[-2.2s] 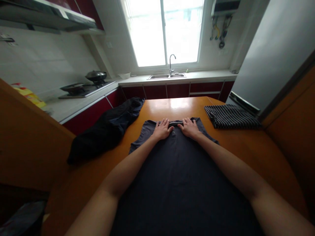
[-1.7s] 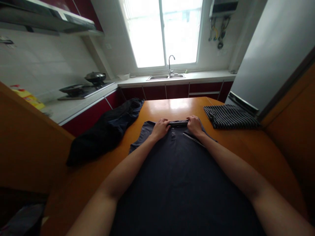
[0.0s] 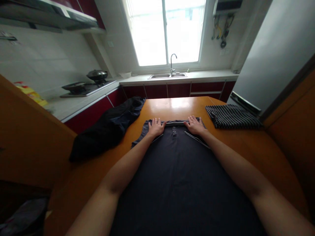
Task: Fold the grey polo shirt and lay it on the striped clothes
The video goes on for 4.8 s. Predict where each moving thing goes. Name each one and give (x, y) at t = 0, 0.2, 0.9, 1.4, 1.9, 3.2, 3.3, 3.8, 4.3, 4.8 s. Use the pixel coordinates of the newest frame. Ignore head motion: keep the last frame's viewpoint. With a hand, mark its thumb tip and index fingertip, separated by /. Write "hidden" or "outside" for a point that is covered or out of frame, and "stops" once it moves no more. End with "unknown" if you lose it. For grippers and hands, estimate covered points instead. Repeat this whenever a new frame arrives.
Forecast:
left hand: (166, 122)/(159, 119) (163, 122)/(154, 119) (173, 127)/(173, 120) (163, 122)/(156, 119) (172, 123)/(168, 117) (155, 133)/(156, 127) (155, 134)/(154, 127) (155, 133)/(153, 126) (150, 118)/(147, 118) (153, 120)/(148, 121)
right hand: (184, 122)/(188, 118) (189, 119)/(194, 116) (182, 126)/(181, 119) (190, 120)/(193, 117) (194, 114)/(195, 110) (196, 127)/(196, 120) (195, 128)/(196, 122) (195, 129)/(196, 124) (198, 117)/(198, 115) (193, 116)/(199, 117)

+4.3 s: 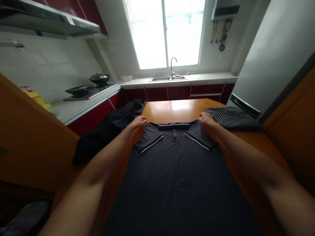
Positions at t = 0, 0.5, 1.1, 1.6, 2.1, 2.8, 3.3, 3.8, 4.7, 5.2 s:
dark grey polo shirt: (179, 180) (179, 177) (178, 177) (178, 177) (178, 180) (177, 203) (179, 205) (179, 206) (180, 204) (181, 207)
left hand: (151, 121)/(148, 121) (154, 123)/(149, 123) (152, 123)/(151, 122) (152, 121)/(151, 119) (146, 121)/(145, 118) (135, 148)/(137, 147) (135, 155)/(139, 154) (133, 157)/(137, 158) (162, 163)/(163, 159) (161, 161)/(164, 159)
right hand: (198, 119)/(198, 118) (193, 118)/(199, 119) (196, 119)/(197, 119) (197, 120)/(196, 119) (203, 117)/(201, 114) (216, 143)/(214, 143) (218, 150)/(217, 151) (223, 155)/(223, 157) (195, 162)/(194, 162) (197, 160)/(195, 163)

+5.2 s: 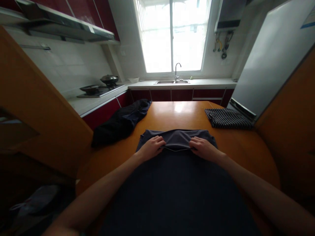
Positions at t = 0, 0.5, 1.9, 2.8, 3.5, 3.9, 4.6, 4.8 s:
left hand: (164, 148)/(166, 146) (159, 149)/(165, 148) (149, 129)/(148, 128) (164, 149)/(171, 147) (162, 160)/(174, 157) (145, 131)/(144, 128) (148, 133)/(149, 131) (157, 142)/(160, 135)
right hand: (194, 148)/(192, 150) (194, 150)/(189, 152) (205, 130)/(205, 129) (191, 151)/(187, 150) (196, 159)/(191, 159) (205, 131)/(205, 131) (205, 134)/(205, 132) (199, 138)/(197, 132)

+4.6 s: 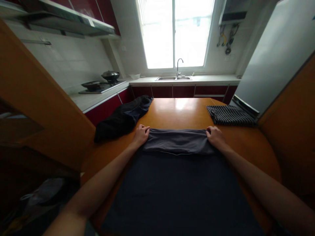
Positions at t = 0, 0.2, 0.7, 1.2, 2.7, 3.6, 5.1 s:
left hand: (149, 129)/(151, 127) (158, 138)/(161, 131) (170, 162)/(178, 148) (176, 154)/(183, 151) (159, 152)/(169, 149) (149, 128)/(147, 128) (177, 145)/(182, 137)
right hand: (207, 131)/(207, 129) (200, 134)/(198, 128) (188, 157)/(181, 143) (186, 140)/(184, 134) (199, 154)/(187, 149) (208, 129)/(208, 127) (186, 158)/(180, 151)

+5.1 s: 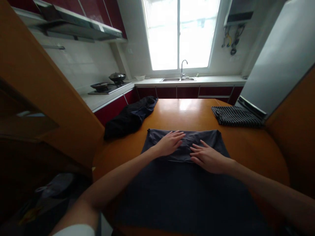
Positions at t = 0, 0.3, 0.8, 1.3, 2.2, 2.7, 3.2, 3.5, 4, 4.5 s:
left hand: (181, 143)/(186, 136) (184, 145)/(186, 137) (183, 144)/(185, 136) (157, 134)/(156, 128) (172, 168)/(182, 154) (175, 163)/(182, 152) (181, 164)/(186, 149) (174, 161)/(183, 150) (173, 140)/(173, 143) (172, 150)/(176, 140)
right hand: (191, 156)/(184, 150) (184, 141)/(185, 133) (207, 135)/(210, 129) (207, 135)/(210, 130) (195, 158)/(186, 145) (195, 163)/(185, 157) (187, 165)/(182, 145) (193, 153)/(186, 151) (193, 140)/(192, 141) (195, 141)/(192, 138)

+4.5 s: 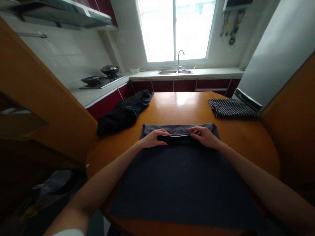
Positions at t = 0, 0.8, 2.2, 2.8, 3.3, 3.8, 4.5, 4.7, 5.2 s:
left hand: (168, 144)/(172, 135) (168, 145)/(171, 139) (161, 155)/(168, 152) (190, 155)/(194, 149) (191, 155)/(195, 156) (183, 154)/(191, 148) (163, 155)/(172, 143) (160, 157)/(168, 142) (163, 156)/(164, 150)
right hand: (191, 135)/(188, 132) (194, 143)/(190, 138) (201, 156)/(200, 160) (198, 141)/(198, 140) (205, 145)/(208, 147) (187, 145)/(183, 137) (184, 153)/(176, 141) (184, 156)/(177, 142) (196, 156)/(196, 149)

